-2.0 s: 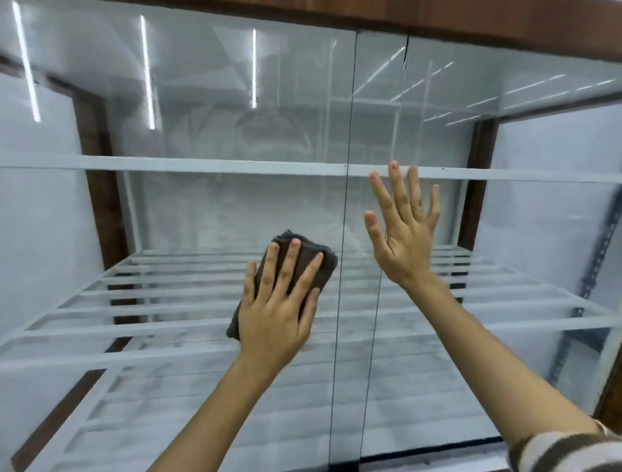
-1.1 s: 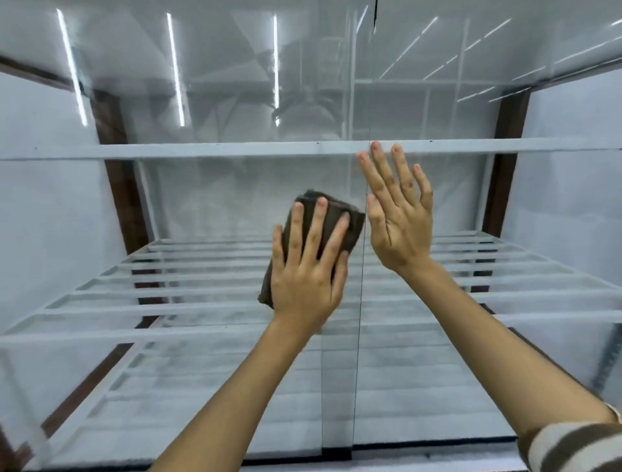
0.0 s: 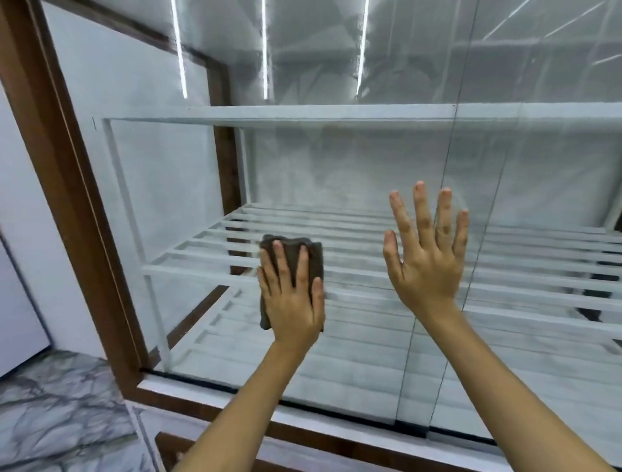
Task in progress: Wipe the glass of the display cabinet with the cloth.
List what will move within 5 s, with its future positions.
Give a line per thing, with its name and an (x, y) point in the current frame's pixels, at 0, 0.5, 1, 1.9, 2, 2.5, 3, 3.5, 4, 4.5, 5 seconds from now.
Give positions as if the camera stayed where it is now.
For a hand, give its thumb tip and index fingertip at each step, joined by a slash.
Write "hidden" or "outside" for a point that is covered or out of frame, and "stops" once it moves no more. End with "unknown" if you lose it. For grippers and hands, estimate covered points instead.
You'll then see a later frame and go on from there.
dark gray cloth: (292, 277) (213, 269) (144, 287) (129, 274) (155, 313) (132, 269) (179, 369) (221, 348) (243, 310) (209, 284) (239, 323)
left hand: (316, 275)/(300, 243) (230, 257)/(204, 234) (155, 277)/(136, 259) (150, 278)/(139, 251) (171, 328)/(171, 303) (155, 277)/(142, 248) (179, 388)/(198, 379) (226, 369)/(239, 353) (258, 329)/(257, 303) (224, 299)/(224, 270) (246, 335)/(254, 312)
right hand: (391, 230)/(400, 194) (362, 223)/(374, 191) (251, 226)/(246, 194) (209, 224)/(208, 196) (210, 224)/(210, 196) (208, 223)/(210, 196) (210, 223)/(211, 196) (225, 229)/(225, 201) (302, 277)/(307, 248) (300, 277)/(306, 248) (349, 266)/(360, 238)

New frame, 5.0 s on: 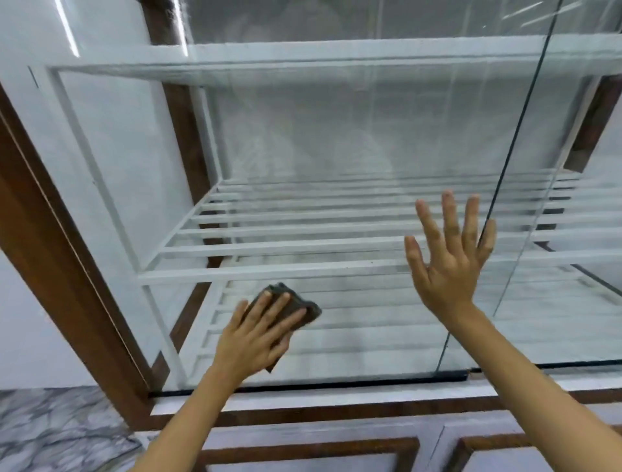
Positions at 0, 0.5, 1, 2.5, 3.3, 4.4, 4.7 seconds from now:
dark gray cloth: (282, 316) (334, 358) (373, 319) (428, 370) (386, 360) (430, 263) (483, 265)
left hand: (289, 327)/(301, 301) (335, 375)/(362, 358) (382, 337)/(400, 313) (416, 380)/(451, 366) (382, 370)/(406, 352) (434, 277)/(451, 243) (489, 283)/(512, 252)
right hand: (411, 233)/(426, 200) (429, 223)/(449, 187) (430, 219)/(444, 185) (493, 221)/(497, 189) (491, 222)/(497, 190) (560, 206)/(574, 165) (579, 190)/(586, 152)

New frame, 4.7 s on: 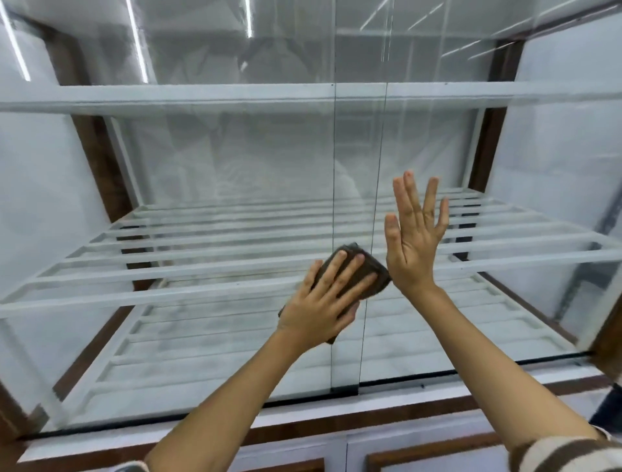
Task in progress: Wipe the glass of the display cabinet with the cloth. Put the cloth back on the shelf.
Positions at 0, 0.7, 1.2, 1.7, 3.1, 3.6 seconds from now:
dark gray cloth: (345, 282) (201, 396) (178, 337) outside outside outside
left hand: (353, 299)/(366, 268) (198, 414)/(223, 395) (166, 350)/(174, 319) outside/(386, 433) outside outside
right hand: (394, 212)/(401, 179) (258, 256)/(256, 224) (271, 303)/(290, 272) outside outside outside

